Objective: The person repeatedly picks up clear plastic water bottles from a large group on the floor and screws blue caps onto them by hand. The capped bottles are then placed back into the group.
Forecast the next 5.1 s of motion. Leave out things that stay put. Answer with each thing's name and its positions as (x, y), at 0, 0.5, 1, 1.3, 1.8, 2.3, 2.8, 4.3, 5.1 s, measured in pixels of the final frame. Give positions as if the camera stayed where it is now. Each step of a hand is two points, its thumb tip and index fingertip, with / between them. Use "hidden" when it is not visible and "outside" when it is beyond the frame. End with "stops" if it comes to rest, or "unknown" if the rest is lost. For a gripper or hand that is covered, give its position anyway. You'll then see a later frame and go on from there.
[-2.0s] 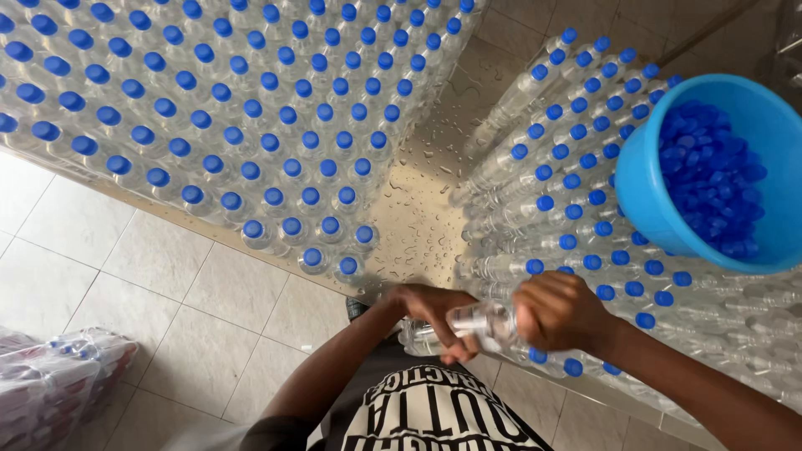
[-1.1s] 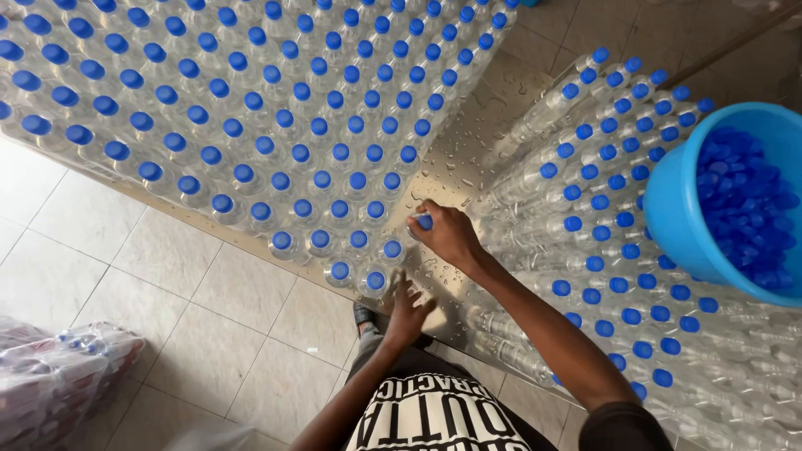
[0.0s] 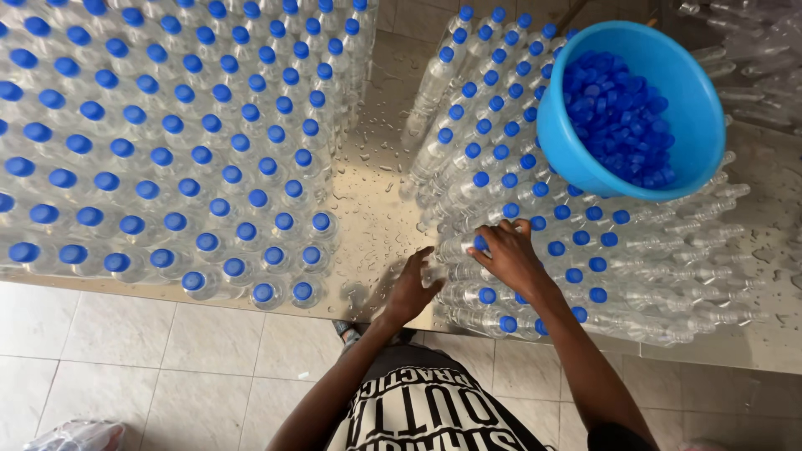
clear water bottle with blue cap: (459, 249) (432, 263) (392, 254) (402, 255) (438, 285) (436, 313) (437, 334) (330, 197) (330, 197)
left hand: (442, 282)/(432, 248) (448, 289)/(433, 248) (413, 255)/(395, 249) (426, 265)/(407, 247) (441, 322)/(440, 266) (435, 348)/(451, 303) (422, 360)/(458, 345) (412, 310)/(400, 266) (461, 316)/(463, 281)
right hand: (472, 250)/(476, 236) (454, 250)/(455, 212) (491, 280)/(484, 255) (481, 278)/(474, 258) (471, 276)/(476, 260) (480, 307)/(488, 282) (489, 337)/(494, 307) (344, 208)/(345, 180) (465, 310)/(471, 293)

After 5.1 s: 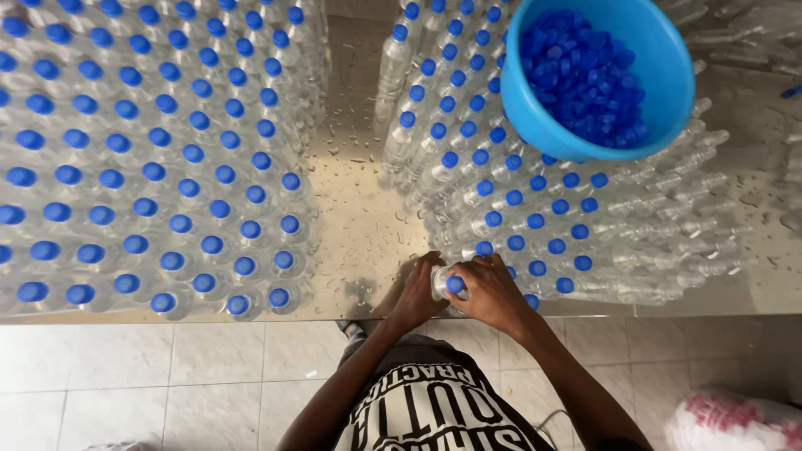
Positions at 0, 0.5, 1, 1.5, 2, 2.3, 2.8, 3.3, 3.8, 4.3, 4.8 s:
clear water bottle with blue cap: (442, 283) (419, 294) (423, 313) (455, 352) (418, 262) (371, 214) (302, 165) stops
clear water bottle with blue cap: (396, 152) (396, 152) (396, 152) (396, 152) (396, 152) (396, 152) (396, 152) (396, 152) (393, 157) (396, 205) (375, 236)
left hand: (446, 300)/(445, 265) (435, 319)/(426, 271) (433, 346)/(443, 303) (442, 375)/(476, 366) (423, 289)/(405, 246) (392, 232)/(356, 196) (367, 279)/(343, 260) (362, 281)/(350, 264) (375, 257)/(373, 242) (421, 233)/(397, 204) (394, 240)/(364, 232)
right hand: (448, 294)/(452, 276) (437, 295)/(449, 278) (464, 306)/(469, 280) (510, 360)/(507, 319) (429, 217)/(460, 235) (373, 198)/(372, 195) (296, 156)/(313, 152) (286, 164)/(298, 141) (394, 140)/(403, 130) (409, 170)/(402, 139) (442, 219)/(434, 208)

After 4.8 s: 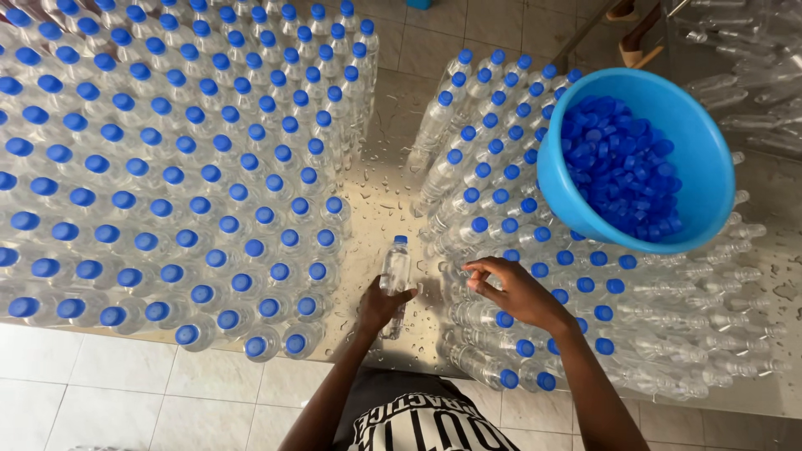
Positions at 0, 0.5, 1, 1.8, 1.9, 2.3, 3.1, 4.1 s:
clear water bottle with blue cap: (396, 282) (405, 276) (420, 301) (394, 287) (408, 297) (427, 328) (433, 335) (437, 324)
left hand: (416, 292)/(387, 277) (429, 298)/(403, 272) (435, 331)/(417, 276) (425, 310)/(397, 283) (428, 329)/(414, 295) (426, 369)/(433, 327) (423, 373)/(441, 330) (417, 348)/(426, 313)
right hand: (471, 286)/(463, 272) (456, 288)/(451, 276) (476, 273)/(462, 249) (467, 287)/(458, 273) (462, 280)/(449, 262) (465, 298)/(475, 309) (475, 311)/(469, 294) (465, 290)/(476, 294)

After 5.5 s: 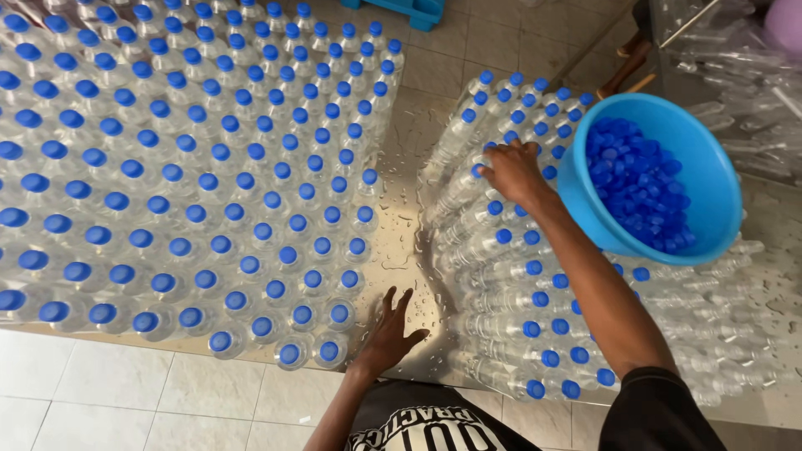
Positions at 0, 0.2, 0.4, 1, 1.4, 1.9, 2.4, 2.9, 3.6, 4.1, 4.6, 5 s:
clear water bottle with blue cap: (456, 197) (454, 201) (438, 215) (438, 272) (417, 292) (449, 304) (454, 329) (447, 363) (459, 309) (411, 205) (369, 172) (374, 173)
left hand: (426, 334)/(410, 290) (433, 336)/(418, 293) (433, 327)/(419, 287) (459, 299)/(429, 263) (442, 300)/(413, 278) (477, 345)/(462, 299) (462, 366)/(470, 316) (437, 386)/(468, 370) (439, 331)/(445, 279) (434, 310)/(409, 264) (367, 363)/(370, 353) (368, 361)/(369, 348)
right hand: (478, 169)/(486, 156) (473, 180)/(477, 162) (452, 197)/(455, 184) (470, 260)/(465, 226) (491, 276)/(485, 248) (481, 278)/(468, 264) (487, 318)/(483, 288) (497, 369)/(493, 330) (482, 275)/(502, 285) (408, 184)/(412, 178) (360, 159)/(376, 162) (373, 164)/(381, 140)

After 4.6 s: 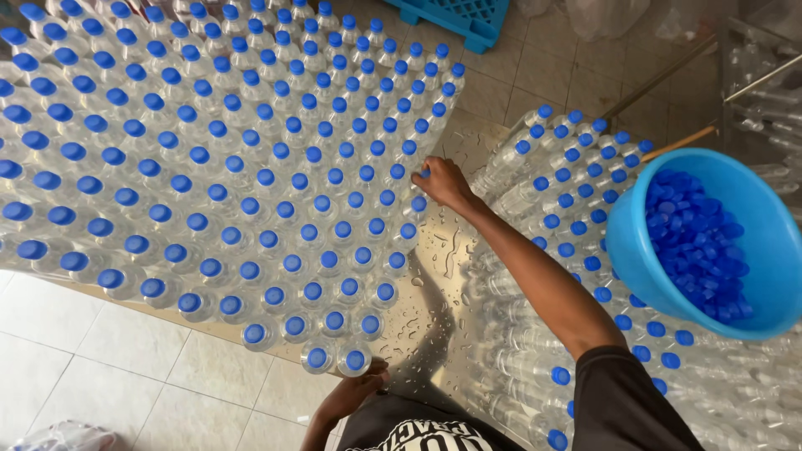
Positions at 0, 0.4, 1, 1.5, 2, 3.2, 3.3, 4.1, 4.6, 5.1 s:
clear water bottle with blue cap: (495, 174) (495, 174) (485, 183) (488, 294) (500, 338) (448, 321) (449, 320) (488, 367) (478, 403) (477, 371)
left hand: (386, 377)/(389, 367) (387, 375)/(388, 361) (431, 359)/(432, 344) (511, 326)/(462, 255) (508, 377)/(502, 327) (475, 326)/(463, 323) (475, 326)/(463, 322) (498, 408)/(503, 362) (458, 430)/(481, 417) (479, 402)/(465, 343)
right hand: (412, 175)/(427, 180) (426, 182)/(435, 159) (497, 157)/(507, 151) (497, 297)/(500, 274) (538, 333)/(533, 315) (545, 359)/(538, 335) (547, 364)/(540, 343) (526, 358)/(522, 338) (521, 424)/(521, 383) (502, 339)/(526, 353)

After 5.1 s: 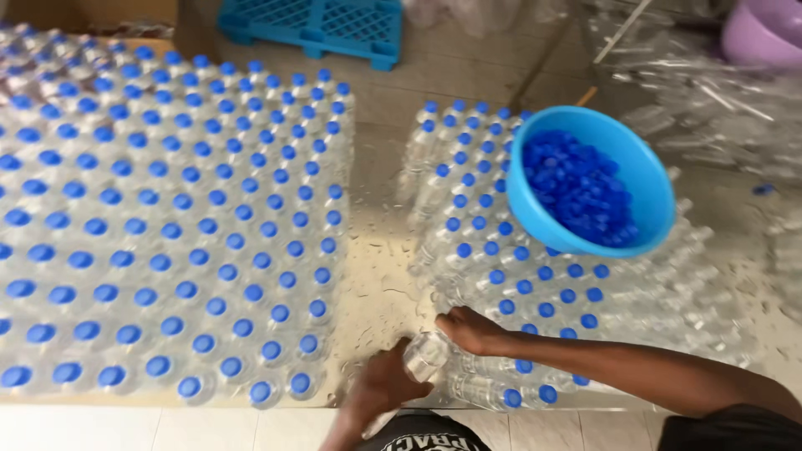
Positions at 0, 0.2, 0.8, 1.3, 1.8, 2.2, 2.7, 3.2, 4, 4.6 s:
clear water bottle with blue cap: (424, 360) (413, 337) (363, 203) (339, 185) stops
clear water bottle with blue cap: (429, 199) (429, 199) (429, 199) (429, 199) (415, 213) (397, 265) (391, 310) (388, 311) (392, 306) (421, 318)
left hand: (430, 388)/(409, 337) (404, 358)/(403, 314) (394, 358)/(367, 308) (394, 362)/(375, 324) (405, 346)/(391, 313) (417, 311)/(371, 264) (423, 312)/(392, 305) (414, 314)/(393, 309) (416, 314)/(400, 307) (442, 354)/(420, 307)
right hand: (439, 322)/(463, 328) (432, 302)/(432, 314) (361, 180)/(366, 175) (373, 168)/(382, 155) (429, 194)/(427, 184) (410, 262)/(408, 242) (462, 283)/(455, 257) (454, 327)/(447, 314) (445, 339)/(443, 333) (458, 309)/(444, 282)

